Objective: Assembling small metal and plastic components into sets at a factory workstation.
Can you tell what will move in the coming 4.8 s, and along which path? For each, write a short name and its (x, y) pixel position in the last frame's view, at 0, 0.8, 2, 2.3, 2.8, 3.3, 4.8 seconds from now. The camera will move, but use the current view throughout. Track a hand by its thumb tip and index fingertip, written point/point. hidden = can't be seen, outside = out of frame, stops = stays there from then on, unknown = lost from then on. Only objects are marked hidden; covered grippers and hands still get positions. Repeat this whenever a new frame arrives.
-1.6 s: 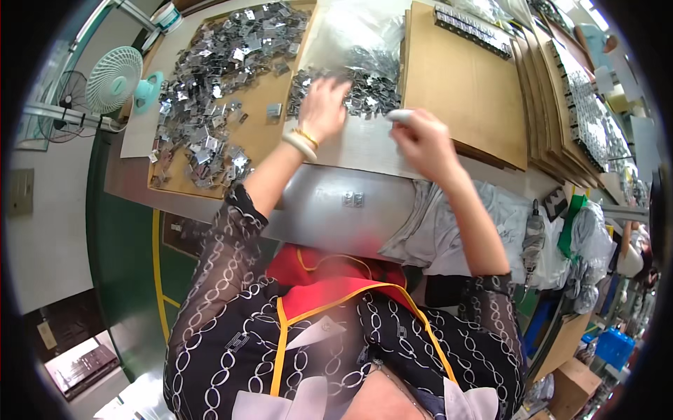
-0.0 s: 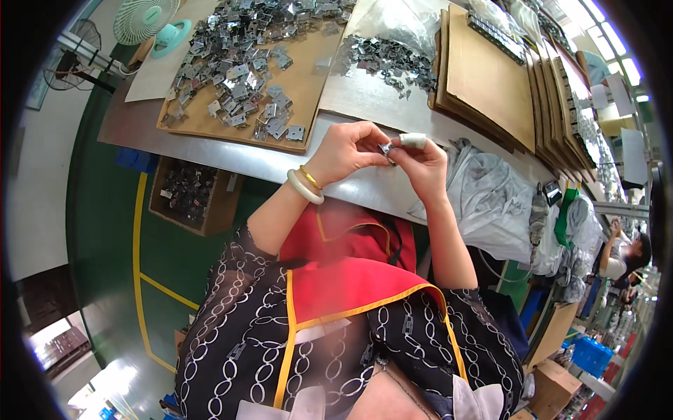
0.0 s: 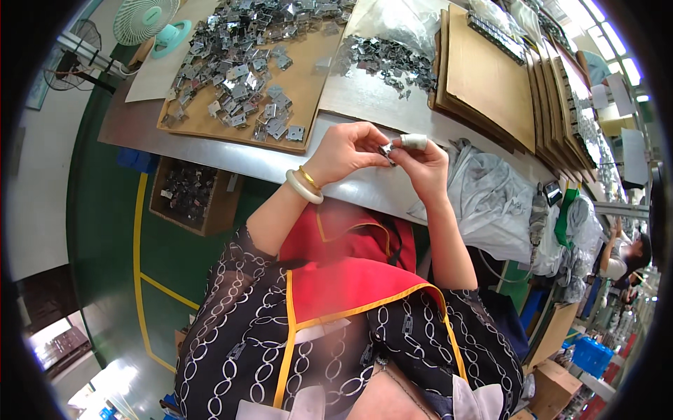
small metal hinge clip: (386, 150) (403, 156) (405, 160) (389, 164) (392, 161) (398, 161) (409, 163)
left hand: (384, 159)/(384, 145) (399, 159)/(398, 156) (396, 164)/(397, 161) (378, 169)/(381, 162) (386, 169)/(390, 163) (324, 62)/(323, 53) (308, 71)/(307, 66)
right hand: (391, 153)/(393, 140) (412, 159)/(424, 153) (407, 167)/(411, 157) (389, 172)/(396, 159) (395, 161)/(402, 149) (404, 163)/(413, 152) (414, 163)/(423, 152)

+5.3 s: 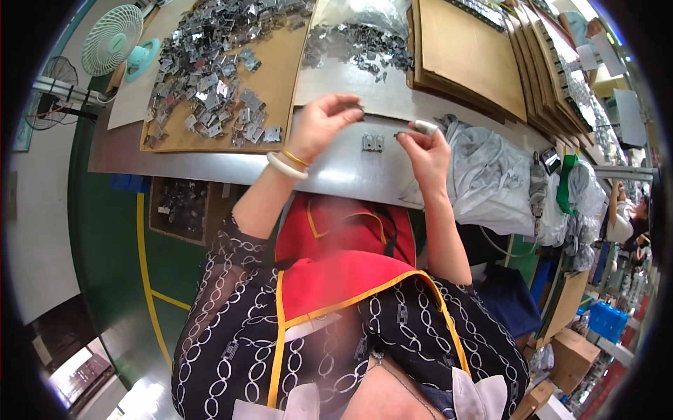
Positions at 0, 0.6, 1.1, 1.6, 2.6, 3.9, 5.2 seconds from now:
small metal hinge clip: (397, 135) (381, 136) (387, 135) (382, 149) (381, 184) (361, 141) (361, 141)
square metal hinge plate: (357, 107) (372, 140) (377, 142) (376, 153) (380, 188) (361, 145) (361, 145)
small metal hinge clip: hidden hidden hidden hidden hidden (365, 87) (360, 132)
left hand: (355, 111)/(357, 102) (375, 147)/(375, 128) (375, 149)/(378, 134) (374, 157)/(379, 144) (366, 193)/(375, 187) (348, 111)/(349, 100) (353, 128)/(356, 126)
right hand: (402, 136)/(410, 125) (385, 138)/(397, 123) (384, 141)/(391, 127) (381, 151)/(387, 134) (370, 194)/(372, 179) (367, 91)/(376, 83) (367, 119)/(360, 118)

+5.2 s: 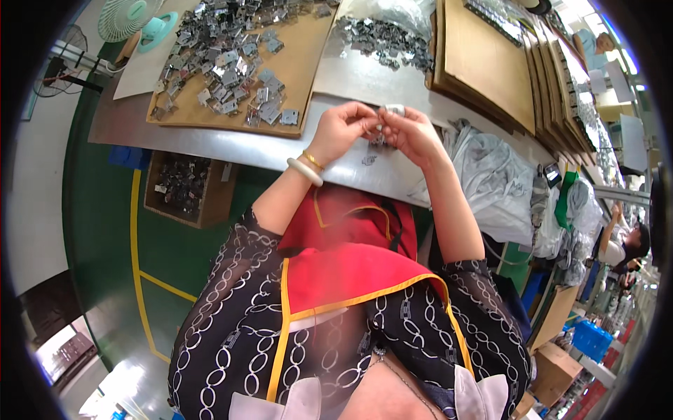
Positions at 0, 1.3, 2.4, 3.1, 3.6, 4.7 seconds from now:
small metal hinge clip: (380, 124) (379, 171) (401, 155) (414, 159) (411, 155) (398, 159)
left hand: (374, 119)/(377, 118) (371, 170)/(373, 168) (391, 153)/(392, 152) (405, 158)/(405, 157) (401, 153)/(401, 150) (297, 119)/(305, 103)
right hand: (387, 112)/(380, 110) (388, 169)/(385, 161) (413, 158)/(424, 160) (418, 169)/(429, 175) (416, 166)/(427, 157) (402, 160)/(413, 142)

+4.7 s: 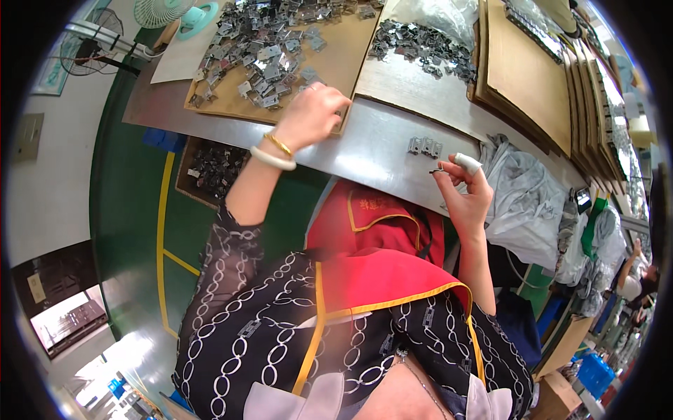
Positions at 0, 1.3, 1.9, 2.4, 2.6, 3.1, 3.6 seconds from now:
small metal hinge clip: (435, 170) (446, 169) (439, 157) (432, 152) (430, 153) (428, 155) (429, 173)
square metal hinge plate: hidden hidden (417, 145) (427, 158) (427, 160) (428, 159) (432, 178)
left hand: (338, 120)/(347, 105) (331, 89)/(329, 82) (415, 154)/(421, 136) (423, 164)/(425, 151) (425, 164)/(427, 152) (422, 168)/(428, 157) (422, 181)/(431, 175)
right hand: (439, 172)/(452, 155) (451, 173)/(462, 159) (448, 160)/(458, 148) (436, 158)/(455, 145) (435, 161)/(452, 145) (433, 164)/(441, 147) (424, 181)/(433, 162)

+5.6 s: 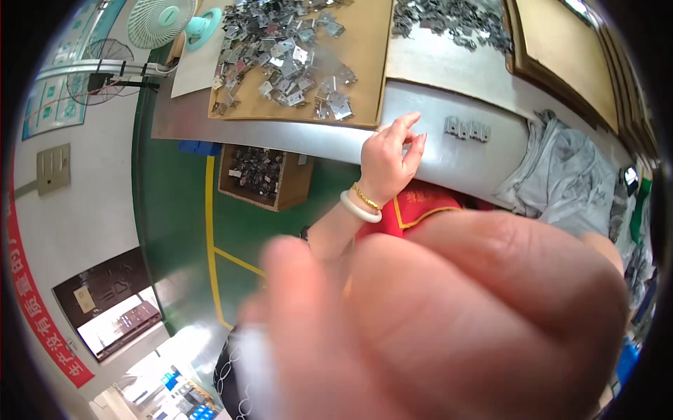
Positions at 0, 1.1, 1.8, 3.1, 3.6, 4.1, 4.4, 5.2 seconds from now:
small metal hinge clip: hidden (459, 153) (452, 130) (477, 139) (466, 125) (466, 128) stops
square metal hinge plate: hidden hidden hidden (396, 87) (454, 132) (458, 139) (461, 138) (463, 135)
left hand: (420, 138)/(415, 117) (448, 129)/(451, 110) (437, 137)/(440, 128) (406, 90)/(401, 70) (455, 141)/(454, 120) (456, 143)/(458, 126) stops
right hand: (435, 230)/(424, 199) (466, 156)/(449, 111) (471, 144)/(478, 116) (483, 142)/(495, 123) (471, 130)/(491, 114) (466, 135)/(483, 115) (472, 136)/(485, 117) (471, 134)/(482, 116)

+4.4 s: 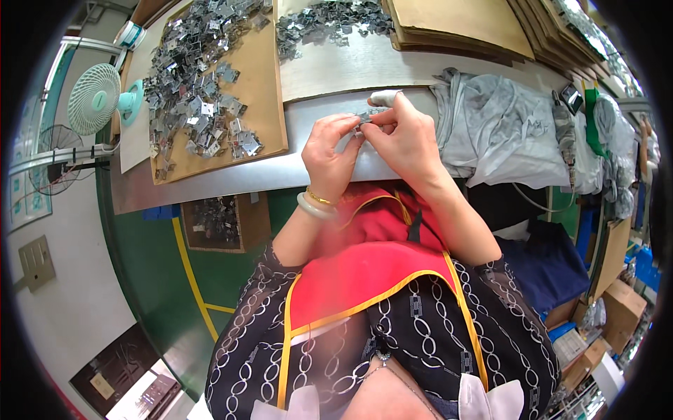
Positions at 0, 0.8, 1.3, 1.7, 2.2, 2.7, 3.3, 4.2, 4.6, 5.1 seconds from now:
small metal hinge clip: (364, 119) (365, 119) (365, 123) (372, 132) (380, 165) (336, 124) (353, 122) hidden hidden hidden
square metal hinge plate: (357, 130) (360, 127) (360, 131) (370, 136) (380, 168) (334, 127) (354, 126) hidden hidden hidden
small metal hinge clip: hidden hidden hidden hidden hidden hidden (347, 43) (354, 129) (354, 131) (363, 135)
left hand: (361, 135)/(356, 121) (360, 135)/(357, 122) (364, 141)/(359, 127) (368, 149)/(367, 134) (365, 176)/(373, 166) (344, 134)/(336, 122) (330, 113)/(324, 103) (349, 137)/(347, 132) (351, 138)/(350, 134) (357, 140)/(357, 136)
right hand: (368, 124)/(376, 101) (368, 123)/(374, 101) (367, 130)/(376, 110) (368, 144)/(367, 128) (375, 174)/(374, 162) (389, 122)/(388, 105) (348, 49)/(345, 44) (369, 119)/(363, 105) (366, 133)/(363, 113) (374, 138)/(374, 121)

